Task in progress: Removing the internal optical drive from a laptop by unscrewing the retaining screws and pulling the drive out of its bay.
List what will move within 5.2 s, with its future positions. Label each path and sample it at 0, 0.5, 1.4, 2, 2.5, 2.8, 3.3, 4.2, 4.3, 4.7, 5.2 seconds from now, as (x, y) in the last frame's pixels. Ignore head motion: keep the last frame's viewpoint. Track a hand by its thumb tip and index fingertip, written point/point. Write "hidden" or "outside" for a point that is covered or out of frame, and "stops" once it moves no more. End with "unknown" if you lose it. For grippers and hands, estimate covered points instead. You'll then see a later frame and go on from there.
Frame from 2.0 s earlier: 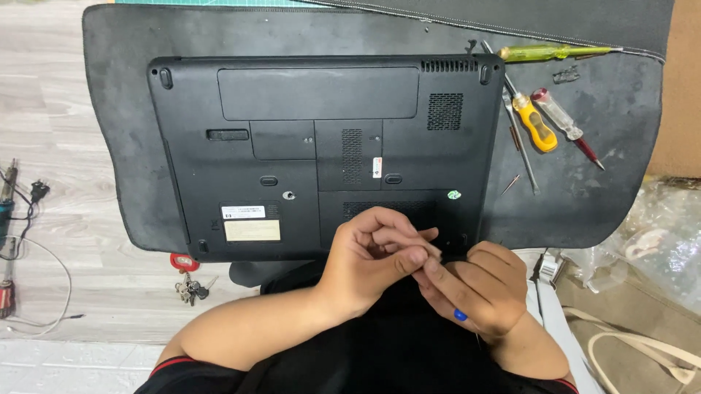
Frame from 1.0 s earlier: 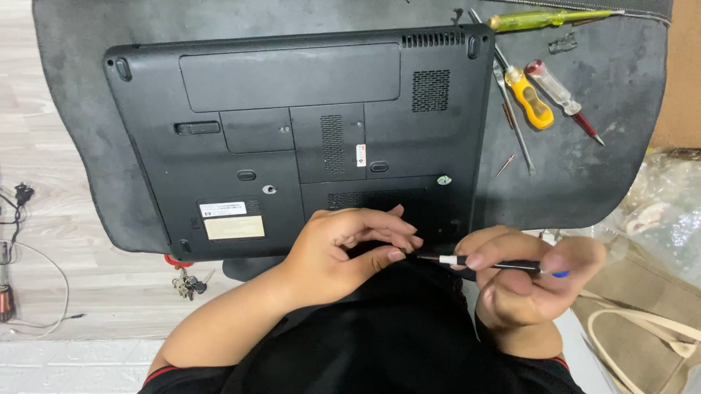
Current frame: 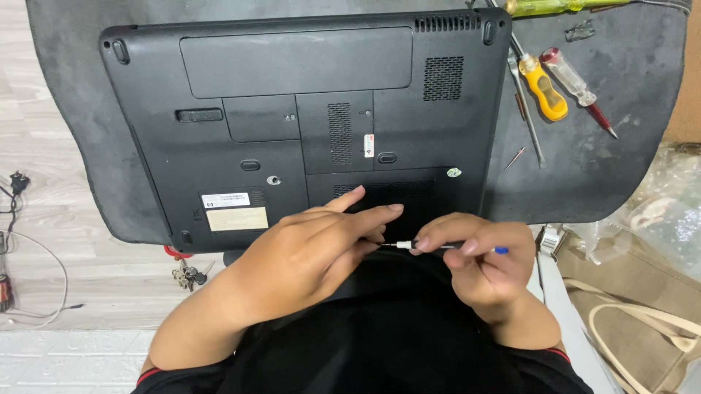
black precision screwdriver with blue cap: (447, 246) (427, 216) (294, 177) (306, 184) (291, 190) (286, 190) (284, 185) (317, 213) (320, 219) (320, 217) (321, 190)
left hand: (367, 243)/(393, 210) (366, 255)/(364, 208) (265, 207)/(237, 164) (265, 201)/(237, 164) (265, 197)/(252, 186) (268, 196)/(256, 187) (268, 192)/(258, 188) (257, 197)/(240, 174) (258, 197)/(242, 175) (258, 199)/(243, 178) (261, 195)/(261, 185)
right hand: (454, 256)/(466, 248) (451, 213)/(460, 199) (290, 182)/(300, 157) (293, 190)/(302, 178) (304, 195)/(312, 201) (302, 196)/(307, 201) (300, 194)/(304, 201) (299, 184)/(284, 179) (306, 183)/(288, 180) (301, 199)/(282, 179) (320, 200)/(327, 173)

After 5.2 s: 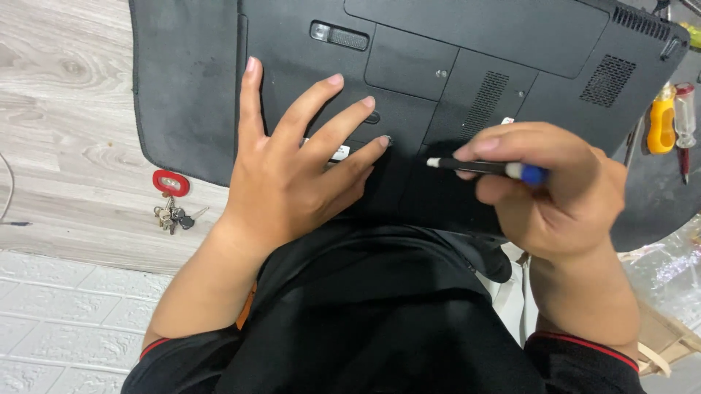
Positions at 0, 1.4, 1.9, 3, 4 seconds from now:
black precision screwdriver with blue cap: (482, 167) (399, 159) hidden hidden hidden
left hand: (371, 152)/(382, 141) (374, 164)/(377, 142) (382, 156)/(377, 174) (388, 170)/(405, 178) (398, 169)/(414, 148)
right hand: (485, 179)/(490, 150) (414, 178)/(391, 184) (397, 226)/(401, 182) (413, 197)/(419, 188) (448, 176)/(428, 169)

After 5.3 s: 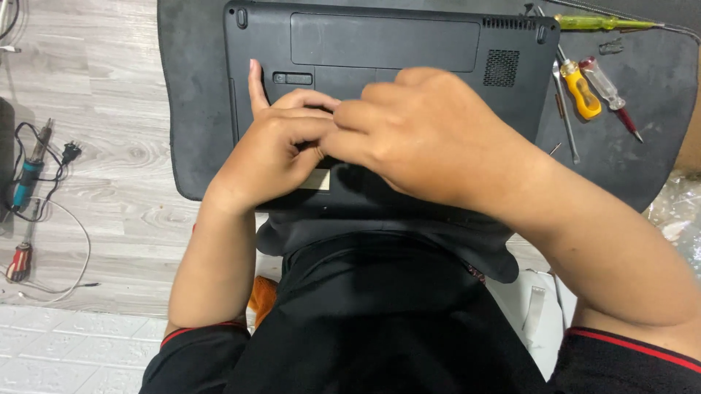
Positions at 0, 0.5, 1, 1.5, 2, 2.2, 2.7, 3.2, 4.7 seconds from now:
black precision screwdriver with blue cap: hidden hidden hidden hidden hidden hidden hidden (357, 143) (445, 161)
left hand: (342, 144)/(341, 153) (333, 145)/(342, 138) (341, 139)/(337, 147) (339, 143)/(346, 145) (336, 141)/(350, 140) (351, 153)/(352, 135) (351, 153)/(357, 124) (356, 159)/(353, 127) (235, 127)/(233, 102)
right hand: (345, 151)/(352, 143) (350, 156)/(348, 147) (331, 151)/(351, 130) (327, 157)/(335, 124) (323, 159)/(348, 129) (335, 150)/(355, 132) (345, 129)/(376, 136) (343, 134)/(369, 128) (461, 104)/(478, 146)

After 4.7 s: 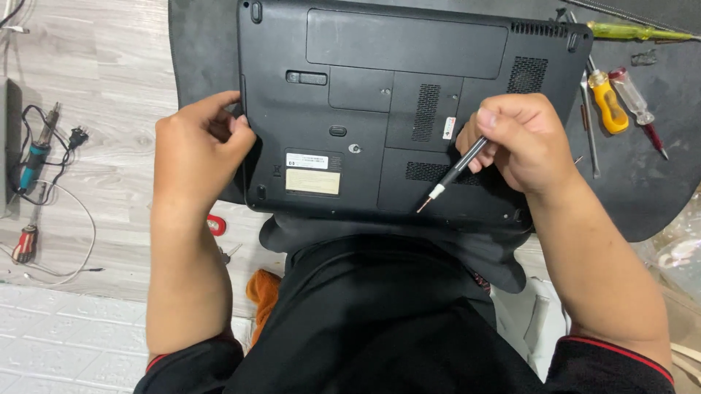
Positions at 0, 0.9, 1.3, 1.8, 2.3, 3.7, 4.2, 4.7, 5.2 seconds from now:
black precision screwdriver with blue cap: (456, 171) (269, 116) (252, 132) (274, 137) (535, 122) (577, 147) (577, 151) (573, 154) (568, 154)
silver optical drive with black bezel: (243, 137) (243, 137) (243, 137) (243, 137) (243, 137) (244, 131) (239, 129) (236, 122) (236, 122)
left hand: (239, 123)/(238, 98) (246, 142)/(241, 100) (239, 142)/(230, 97) (246, 132)/(235, 91) (242, 115)/(242, 76) (244, 109)/(231, 121) (238, 122)/(234, 88) (284, 133)/(230, 83) (279, 139)/(233, 83)
right hand: (476, 112)/(490, 156) (276, 124)/(269, 113) (274, 142)/(260, 147) (295, 164)/(281, 162) (565, 113)/(576, 108) (618, 133)/(609, 131) (619, 136)/(610, 132) (609, 141)/(605, 136) (614, 146)/(602, 142)

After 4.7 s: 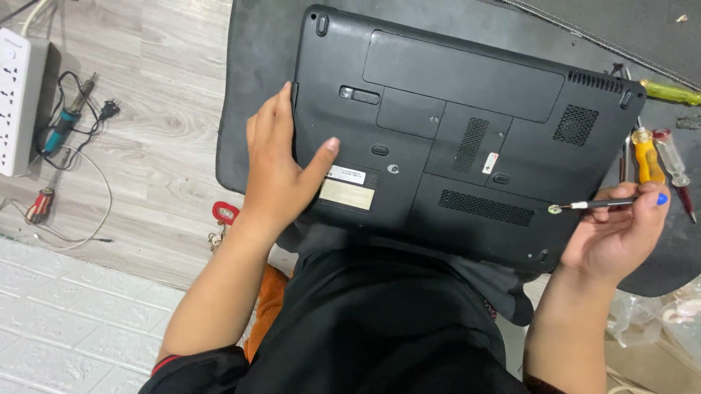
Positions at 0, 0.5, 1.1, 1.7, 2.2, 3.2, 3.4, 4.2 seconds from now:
black precision screwdriver with blue cap: (609, 202) (605, 203) (589, 212) (608, 206) (619, 197) (418, 146) (387, 101) (280, 120)
silver optical drive with black bezel: (294, 120) (294, 120) (294, 120) (279, 138) (276, 136) (271, 127) (278, 125) (265, 152)
left hand: (332, 142)/(289, 86) (325, 146)/(290, 86) (306, 185)/(287, 144) (282, 172)/(262, 188) (277, 175)/(265, 183) (287, 153)/(270, 166) (286, 155)/(274, 163) (284, 184)/(269, 187)
right hand: (649, 197)/(645, 191) (655, 203)/(642, 196) (647, 198)/(621, 198) (666, 187)/(639, 191) (674, 185)/(649, 160) (423, 123)/(422, 136) (372, 111)/(375, 120) (291, 130)/(295, 108)

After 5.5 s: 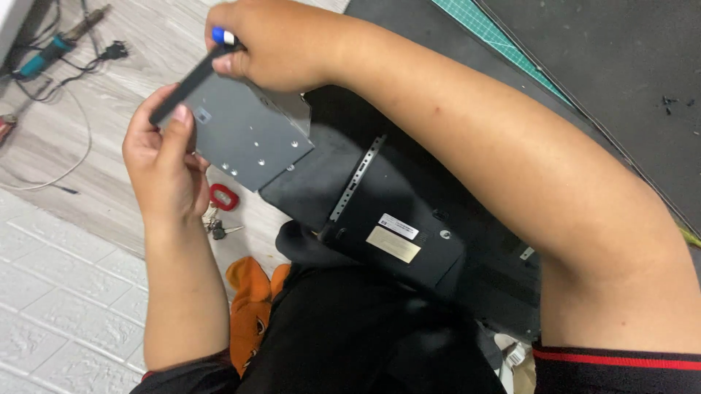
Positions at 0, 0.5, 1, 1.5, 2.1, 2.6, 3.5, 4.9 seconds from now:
black precision screwdriver with blue cap: (223, 37) (591, 230) outside outside outside outside (598, 359) (620, 382)
silver optical drive with black bezel: (243, 123) (425, 204) (631, 347) (639, 374) (616, 347) (600, 357) (547, 341) (528, 300)
left hand: (185, 111)/(174, 95) (381, 215)/(364, 175) (589, 369)/(594, 374) (595, 381)/(613, 372) (578, 392)/(582, 365) outside/(592, 383) outside/(588, 266) (512, 309)/(528, 292)
right hand: (220, 67)/(222, 52) (496, 237)/(503, 181) outside outside outside/(624, 357) outside/(640, 368) (562, 357)/(577, 275) (567, 354)/(572, 341)

